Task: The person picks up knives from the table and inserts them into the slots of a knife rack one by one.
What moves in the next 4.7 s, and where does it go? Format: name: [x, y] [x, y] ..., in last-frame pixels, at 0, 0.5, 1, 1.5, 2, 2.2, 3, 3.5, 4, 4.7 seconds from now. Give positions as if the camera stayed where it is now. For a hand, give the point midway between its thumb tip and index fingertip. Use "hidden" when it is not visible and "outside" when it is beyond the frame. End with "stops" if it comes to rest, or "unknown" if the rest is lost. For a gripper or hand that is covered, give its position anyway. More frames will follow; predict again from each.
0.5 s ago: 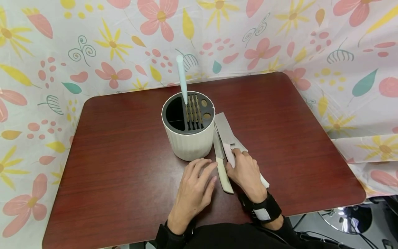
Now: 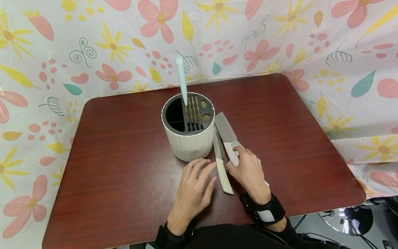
cleaver with pale pink handle: [228, 140] [228, 137] [228, 134] [229, 134] [232, 135] [235, 138] [239, 144] [240, 146] [240, 151] [236, 158]
right hand: [239, 156] [240, 151] [240, 144] [239, 142] [242, 143] [244, 145] [246, 148] [247, 150] [247, 153] [244, 159]

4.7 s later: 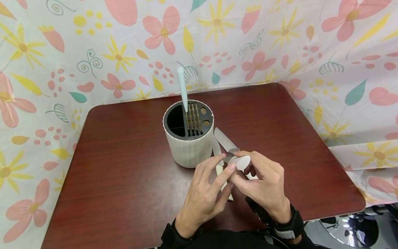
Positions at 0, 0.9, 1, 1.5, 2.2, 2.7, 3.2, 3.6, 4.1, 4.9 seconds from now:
cleaver with pale pink handle: [234, 160] [231, 168] [231, 169] [226, 176] [221, 179] [224, 178] [225, 177] [224, 176] [222, 176] [215, 172]
left hand: [239, 174] [238, 182] [238, 183] [235, 189] [232, 190] [232, 191] [229, 189] [227, 187] [224, 185] [221, 181]
right hand: [241, 160] [239, 170] [238, 172] [232, 177] [227, 180] [228, 181] [226, 179] [224, 178] [221, 179] [214, 175]

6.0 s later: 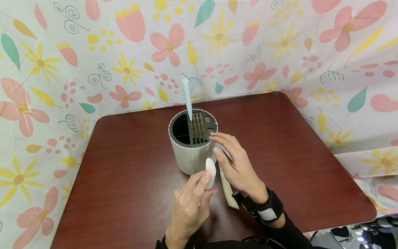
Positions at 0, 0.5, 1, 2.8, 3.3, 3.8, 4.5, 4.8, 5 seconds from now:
cleaver with pale pink handle: [210, 176] [206, 175] [204, 172] hidden hidden hidden [166, 134] [170, 132] [171, 131]
right hand: [218, 144] [214, 132] [216, 128] stops

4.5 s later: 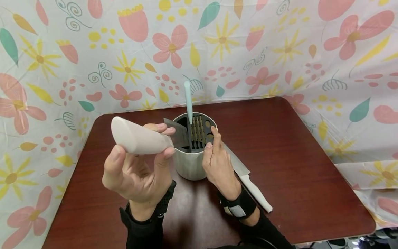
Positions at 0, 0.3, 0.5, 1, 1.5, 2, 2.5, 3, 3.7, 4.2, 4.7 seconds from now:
cleaver with pale pink handle: [166, 141] [170, 138] [172, 138] [172, 135] [174, 133] [176, 134] [177, 132] [175, 134] [175, 134] [185, 130] [188, 128]
left hand: [154, 153] [162, 148] [164, 146] [169, 141] [174, 137] [178, 137] [181, 135] [178, 134] [181, 134] [193, 130] [195, 127]

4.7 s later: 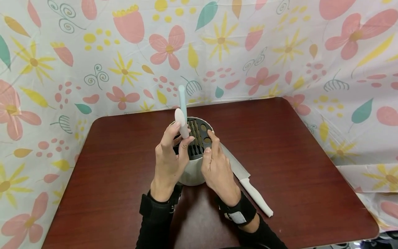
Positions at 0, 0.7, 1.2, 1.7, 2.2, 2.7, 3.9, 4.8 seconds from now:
cleaver with pale pink handle: [184, 133] [188, 133] [189, 133] [188, 132] [187, 126] stops
left hand: [192, 132] [194, 130] [195, 129] [194, 124] [194, 116] [193, 118] [193, 118] [200, 144]
right hand: [213, 138] [215, 139] [215, 139] [214, 139] [215, 139] [213, 140] [213, 140] [234, 149]

